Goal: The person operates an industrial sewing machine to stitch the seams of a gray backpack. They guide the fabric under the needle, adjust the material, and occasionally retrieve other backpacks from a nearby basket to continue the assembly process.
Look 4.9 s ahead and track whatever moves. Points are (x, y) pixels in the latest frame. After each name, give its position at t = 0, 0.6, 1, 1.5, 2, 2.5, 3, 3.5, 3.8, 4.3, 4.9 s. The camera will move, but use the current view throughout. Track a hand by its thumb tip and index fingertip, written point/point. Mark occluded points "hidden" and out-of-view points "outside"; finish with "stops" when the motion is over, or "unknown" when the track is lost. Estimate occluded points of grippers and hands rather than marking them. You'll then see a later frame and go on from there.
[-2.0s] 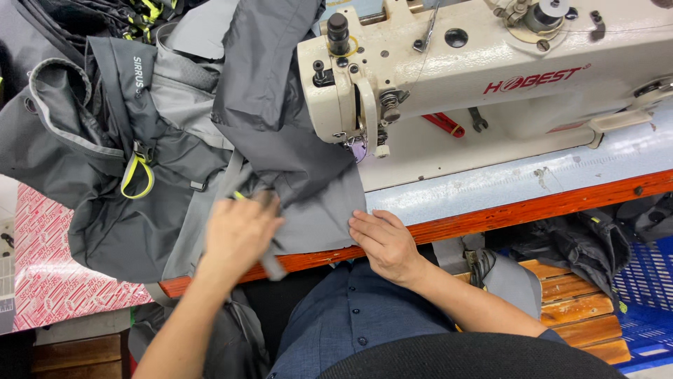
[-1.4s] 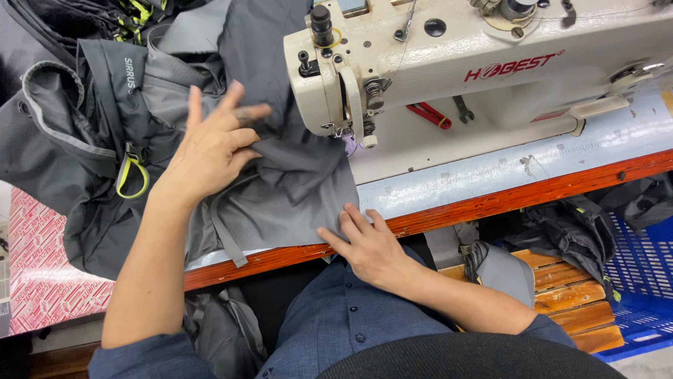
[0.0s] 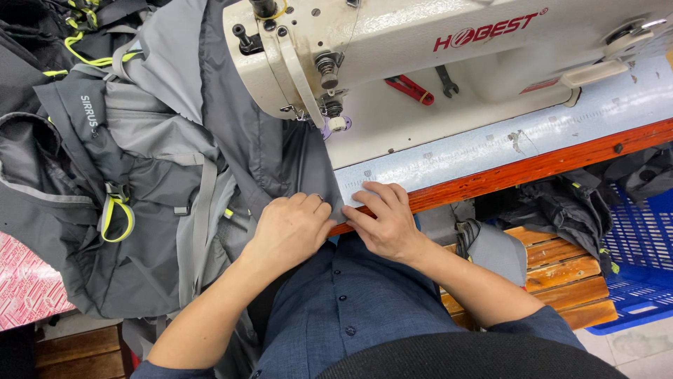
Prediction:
gray backpack with neon pulls: (163, 174) (162, 177) (169, 183) (167, 181) (170, 179) (165, 169) (156, 142) (146, 120) (162, 150) (154, 135) (153, 135)
left hand: (316, 223)/(325, 211) (307, 223)/(276, 197) (322, 233)/(321, 232) (326, 216)/(328, 218) (332, 215)/(332, 213) (319, 164)/(317, 155) (306, 142)/(307, 138) (272, 158)/(271, 127) (302, 230)/(291, 197) (263, 122)/(240, 97) (292, 184)/(273, 160)
right hand: (345, 217)/(345, 208) (340, 225)/(330, 197) (344, 231)/(331, 196) (341, 230)/(328, 196) (336, 218)/(328, 200) (338, 200)/(332, 202) (327, 185)/(323, 183) (323, 176)/(318, 172) (321, 180)/(315, 173) stops

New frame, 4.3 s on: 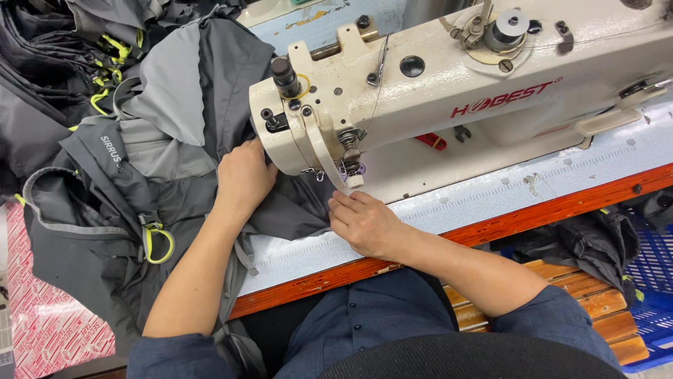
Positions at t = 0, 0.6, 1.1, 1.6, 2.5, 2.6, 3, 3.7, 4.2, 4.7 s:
gray backpack with neon pulls: (173, 184) (174, 186) (188, 199) (183, 199) (182, 196) (183, 194) (177, 190) (170, 186) (167, 178) (168, 180)
left hand: (277, 164)/(255, 140) (308, 228)/(288, 204) (315, 245)/(323, 235) (329, 244)/(326, 244) (334, 233)/(336, 223) (333, 230)/(335, 221) (329, 214)/(332, 206) (320, 193)/(323, 194) (311, 184)/(311, 190) (312, 182)/(313, 187)
right hand: (340, 220)/(333, 217) (336, 223)/(331, 219) (340, 234)/(334, 228) (359, 219)/(349, 219) (348, 222)/(339, 217) (347, 219)/(338, 214) (360, 190)/(345, 190) (353, 190)/(347, 193) (356, 192)/(352, 192) (356, 192)/(348, 186)

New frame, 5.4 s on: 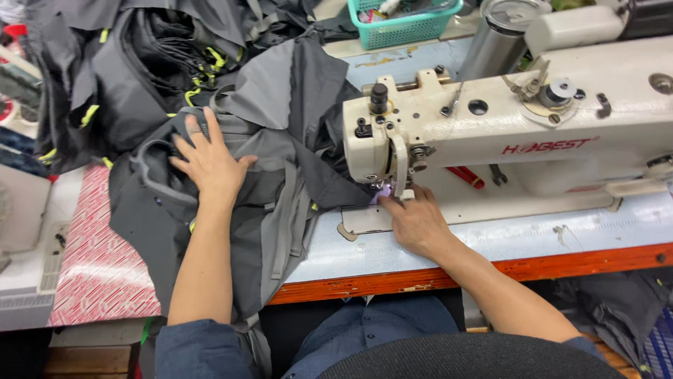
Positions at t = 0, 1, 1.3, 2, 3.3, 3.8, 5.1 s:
gray backpack with neon pulls: (242, 179) hidden hidden outside hidden hidden hidden
gray backpack with neon pulls: hidden outside outside outside (170, 209) (228, 184) (129, 194)
right hand: (399, 215)/(382, 201) (402, 208)/(388, 200) (402, 211)/(388, 202) (403, 235)/(393, 220) (403, 233)/(399, 217) (382, 247)/(373, 235) (318, 209)/(300, 192)

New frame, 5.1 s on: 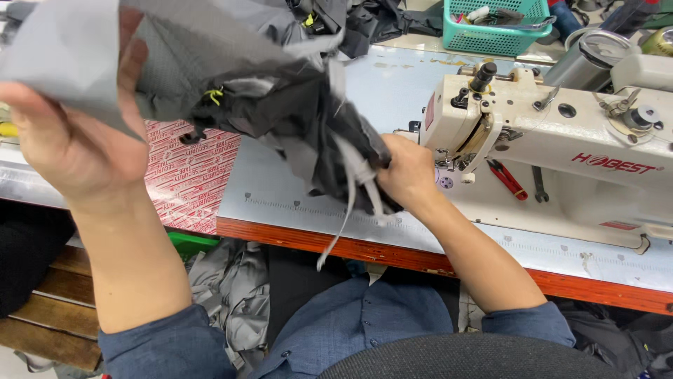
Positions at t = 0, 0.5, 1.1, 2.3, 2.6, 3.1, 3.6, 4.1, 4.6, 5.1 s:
gray backpack with neon pulls: (247, 89) (235, 41) (243, 76) (264, 76) (241, 71) (255, 80) (293, 101) (314, 173) (342, 180) (327, 202)
right hand: (376, 169)/(368, 146) (443, 58)/(459, 63) outside/(472, 12) (483, 6)/(468, 20) outside outside (451, 25)/(475, 44) (341, 287)/(370, 300) (344, 320)/(356, 310) (396, 219)/(410, 182)

